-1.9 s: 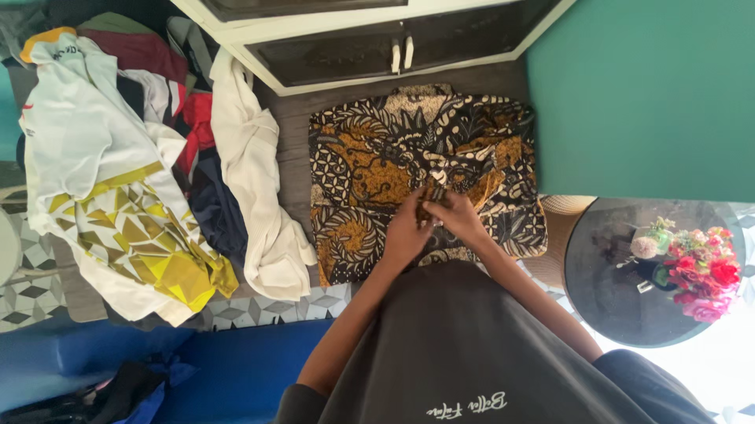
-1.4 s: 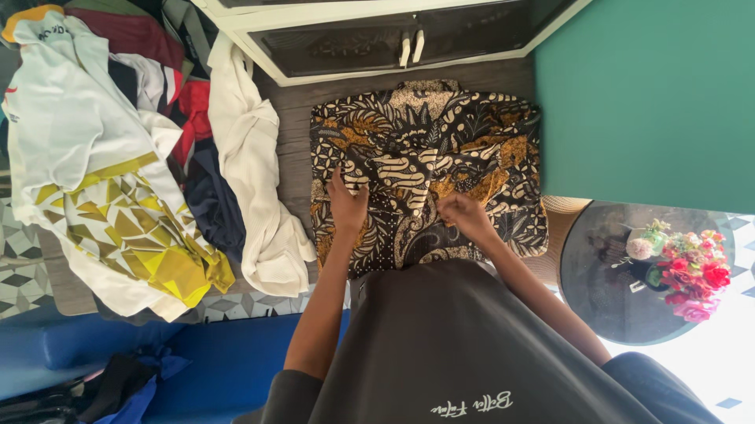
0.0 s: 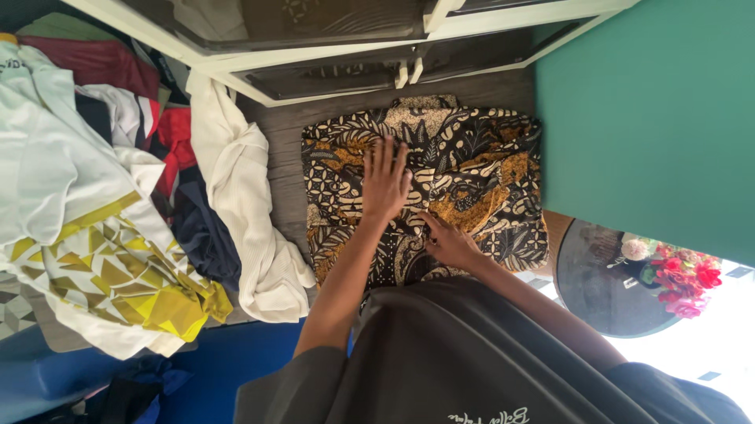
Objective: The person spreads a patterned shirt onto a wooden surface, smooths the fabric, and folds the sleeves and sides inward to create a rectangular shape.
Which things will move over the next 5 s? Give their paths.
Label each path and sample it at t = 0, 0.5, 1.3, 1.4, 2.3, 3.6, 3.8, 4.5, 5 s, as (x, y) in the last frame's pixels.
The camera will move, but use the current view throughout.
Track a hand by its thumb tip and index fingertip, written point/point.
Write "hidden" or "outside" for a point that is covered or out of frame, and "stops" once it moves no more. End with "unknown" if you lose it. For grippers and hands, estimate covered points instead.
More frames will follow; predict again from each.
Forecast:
black and orange batik patterned shirt: (425, 188) (421, 196) (422, 206) (420, 207) (416, 206) (393, 208) (387, 208) (383, 210) (382, 216)
left hand: (413, 172)/(407, 143) (338, 243)/(319, 221) (304, 274)/(292, 260) (297, 271)/(289, 258) (430, 269)/(427, 261) (494, 249)/(487, 252) (458, 251)/(453, 255) (464, 264)/(458, 266) (430, 257)/(438, 258)
right hand: (426, 245)/(420, 210) (425, 243)/(418, 211) (425, 251)/(422, 219) (431, 256)/(430, 226) (536, 220)/(540, 210) (467, 165)/(472, 144) (432, 172)/(436, 152) (483, 294)/(487, 283) (440, 327)/(449, 318)

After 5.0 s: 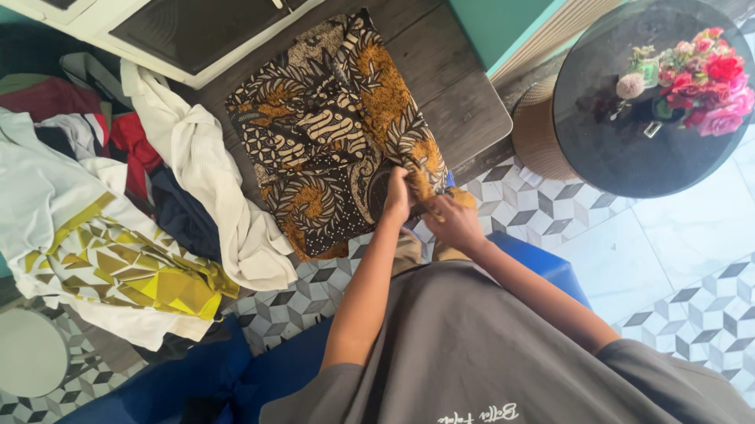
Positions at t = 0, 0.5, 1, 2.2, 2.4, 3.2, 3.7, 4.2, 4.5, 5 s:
black and orange batik patterned shirt: (335, 135) (333, 133) (329, 132) (330, 136) (328, 138) (329, 130) (334, 124) (328, 115) (341, 113) (342, 117)
left hand: (405, 167)/(418, 168) (414, 191)/(413, 192) (409, 192)/(410, 193) (408, 190)/(400, 164) (413, 170)/(406, 140) (381, 35)/(366, 13) (392, 38)/(378, 13) (392, 99)/(374, 75) (426, 142)/(405, 123) (421, 138)/(400, 121)
right hand: (425, 217)/(432, 206) (444, 206)/(440, 190) (438, 177)/(443, 173) (431, 172)/(434, 144) (419, 173)/(419, 146) (424, 154)/(421, 135) (404, 128)/(402, 92) (412, 120)/(402, 98) (371, 78)/(367, 45) (396, 119)/(382, 88)

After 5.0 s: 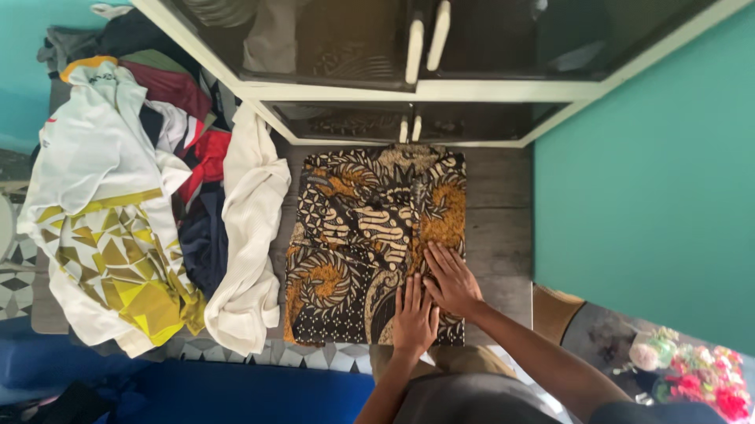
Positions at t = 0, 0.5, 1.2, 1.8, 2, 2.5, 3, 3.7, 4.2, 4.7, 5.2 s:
black and orange batik patterned shirt: (380, 244) (376, 250) (366, 243) (372, 243) (376, 243) (369, 246) (363, 242) (391, 226) (394, 232) (400, 234) (395, 241)
left hand: (437, 304)/(427, 278) (436, 307)/(426, 280) (373, 305)/(363, 277) (298, 303)/(283, 290) (304, 305)/(289, 291) (297, 310)/(287, 303) (292, 308)/(288, 288) (363, 311)/(364, 279) (338, 329)/(334, 314) (331, 347)/(328, 339) (342, 321)/(329, 313)
right hand: (425, 275)/(428, 244) (421, 237)/(431, 209) (416, 264)/(420, 236) (447, 278)/(455, 278) (457, 279)/(468, 280) (280, 230)/(300, 220) (293, 219)/(299, 208) (374, 210)/(382, 205) (369, 219)/(388, 212) (357, 315)/(372, 318) (367, 334)/(365, 327)

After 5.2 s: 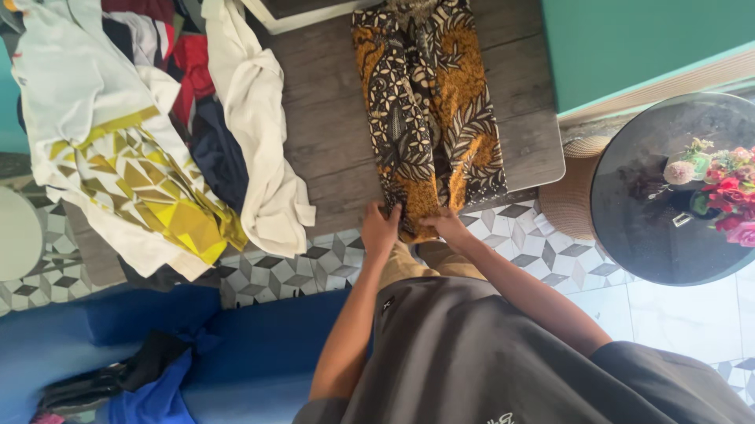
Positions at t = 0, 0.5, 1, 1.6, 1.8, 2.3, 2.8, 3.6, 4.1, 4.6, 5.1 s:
black and orange batik patterned shirt: (429, 115) (426, 117) (431, 121) (426, 108) (431, 108) (428, 120) (415, 104) (404, 98) (406, 92) (419, 101) (421, 112)
left hand: (397, 208)/(381, 208) (390, 210)/(379, 205) (392, 210)/(388, 217) (395, 217)/(389, 194) (416, 177)/(407, 150) (411, 127)/(399, 102) (396, 98)/(384, 72) (391, 67)/(383, 43) (394, 76)/(383, 50) (397, 76)/(388, 49) (413, 160)/(411, 133)
right hand: (423, 220)/(419, 215) (439, 228)/(432, 227) (448, 230)/(449, 227) (432, 205)/(428, 195) (414, 192)/(420, 180) (410, 208)/(416, 201) (410, 75)/(437, 53) (417, 71)/(425, 47) (419, 76)/(429, 47) (391, 154)/(401, 122) (409, 216)/(406, 188)

